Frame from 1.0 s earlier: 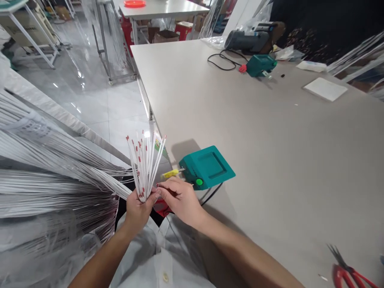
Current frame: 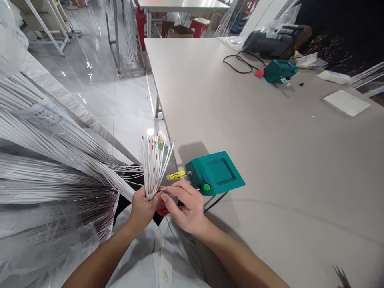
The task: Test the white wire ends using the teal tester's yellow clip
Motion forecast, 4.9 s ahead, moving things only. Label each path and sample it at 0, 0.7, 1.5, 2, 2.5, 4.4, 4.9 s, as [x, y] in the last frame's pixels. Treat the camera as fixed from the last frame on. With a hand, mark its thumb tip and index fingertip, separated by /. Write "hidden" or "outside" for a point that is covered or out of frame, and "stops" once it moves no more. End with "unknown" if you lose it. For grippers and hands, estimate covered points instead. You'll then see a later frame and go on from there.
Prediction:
bundle of white wires with red tips: [154, 170] [154, 169] [154, 169] [151, 169] [158, 171] [160, 185] [156, 194]
left hand: [163, 192]/[162, 190] [161, 197]/[157, 195] [165, 192]/[161, 192] [163, 193]/[161, 191] [164, 199]/[162, 197] [171, 221]/[176, 221] [165, 233]/[170, 228]
right hand: [165, 195]/[161, 192] [167, 191]/[167, 195] [168, 189]/[167, 192] [171, 186]/[167, 192] [168, 199]/[166, 197] [177, 216]/[177, 209] [172, 228]/[173, 218]

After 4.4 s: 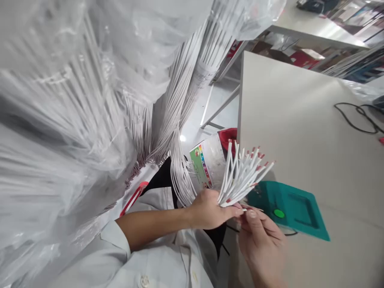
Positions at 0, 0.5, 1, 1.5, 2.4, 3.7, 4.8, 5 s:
bundle of white wires with red tips: [238, 178] [232, 182] [232, 175] [224, 165] [226, 166] [226, 163] [225, 161] [221, 156]
left hand: [244, 212]/[247, 216] [234, 217]/[235, 218] [238, 203]/[238, 208] [235, 191]/[234, 197] [239, 192]/[230, 191] [235, 189]/[225, 187] [232, 187]/[227, 185] [233, 180]/[226, 171]
right hand: [248, 213]/[245, 208] [240, 218]/[236, 212] [241, 206]/[239, 206] [239, 197]/[233, 198] [241, 195]/[237, 200] [243, 190]/[240, 196] [237, 194]/[237, 202] [256, 195]/[248, 189]

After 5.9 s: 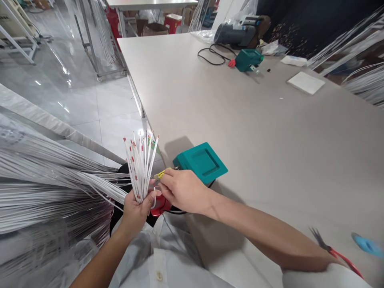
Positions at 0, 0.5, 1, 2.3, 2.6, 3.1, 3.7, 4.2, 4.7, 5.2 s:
bundle of white wires with red tips: [140, 171] [140, 166] [139, 165] [133, 170] [136, 174] [129, 172] [137, 173] [140, 173] [141, 173] [136, 173]
left hand: [156, 192]/[153, 182] [154, 185]/[151, 175] [155, 181]/[150, 172] [151, 191]/[146, 190] [154, 196]/[148, 196] [147, 191]/[143, 179] [153, 198]/[148, 195] [149, 195]/[147, 194] [151, 197]/[149, 195] [145, 200]/[145, 200]
right hand: [161, 183]/[165, 186] [171, 171]/[166, 167] [171, 170]/[171, 173] [156, 191]/[153, 190] [153, 189]/[148, 194] [156, 190]/[151, 195] [148, 191]/[148, 196] [152, 190]/[148, 195] [156, 190]/[151, 191] [150, 198]/[149, 201]

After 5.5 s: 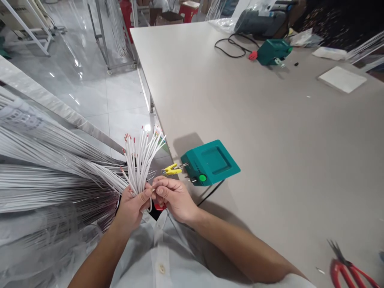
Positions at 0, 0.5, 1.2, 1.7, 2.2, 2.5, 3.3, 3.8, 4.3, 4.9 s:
right hand: [157, 188]/[154, 190] [158, 186]/[153, 188] [160, 187]/[155, 188] [164, 185]/[158, 182] [162, 182]/[159, 189] [161, 183]/[159, 187] [159, 183]/[158, 184] [165, 181]/[161, 181] [157, 195]/[154, 196] [159, 183]/[155, 192]

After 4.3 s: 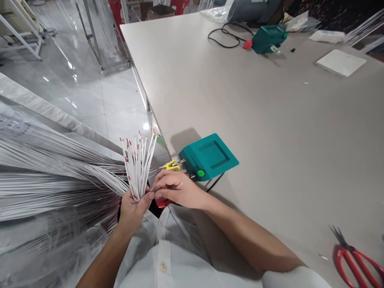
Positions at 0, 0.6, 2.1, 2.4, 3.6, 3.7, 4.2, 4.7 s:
bundle of white wires with red tips: [138, 169] [136, 166] [135, 167] [140, 168] [141, 168] [135, 166] [145, 170] [141, 160]
left hand: [152, 191]/[148, 190] [151, 186]/[149, 183] [152, 188]/[152, 190] [153, 190]/[153, 192] [153, 191]/[153, 191] [150, 189]/[150, 188] [158, 192]/[154, 193] [155, 179]/[154, 168]
right hand: [155, 194]/[152, 194] [157, 181]/[153, 190] [161, 187]/[157, 179] [155, 187]/[154, 191] [159, 190]/[162, 198] [157, 187]/[160, 195] [160, 189]/[159, 191] [179, 168]/[173, 164]

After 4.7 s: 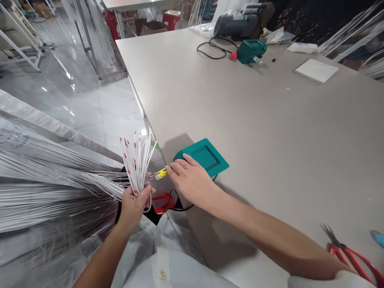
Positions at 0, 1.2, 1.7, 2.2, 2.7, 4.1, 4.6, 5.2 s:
bundle of white wires with red tips: [137, 166] [143, 162] [140, 165] [134, 172] [135, 172] [141, 171] [141, 174] [135, 174]
left hand: [150, 185]/[150, 175] [158, 182]/[154, 172] [156, 184]/[152, 175] [153, 191]/[149, 190] [153, 193]/[150, 190] [152, 191]/[150, 189] [154, 193]/[151, 189] [150, 193]/[148, 193]
right hand: [173, 173]/[168, 169] [171, 169]/[172, 169] [170, 177]/[165, 163] [156, 190]/[154, 191] [158, 196]/[153, 190] [153, 194]/[150, 200] [155, 189]/[152, 193] [154, 189]/[152, 191]

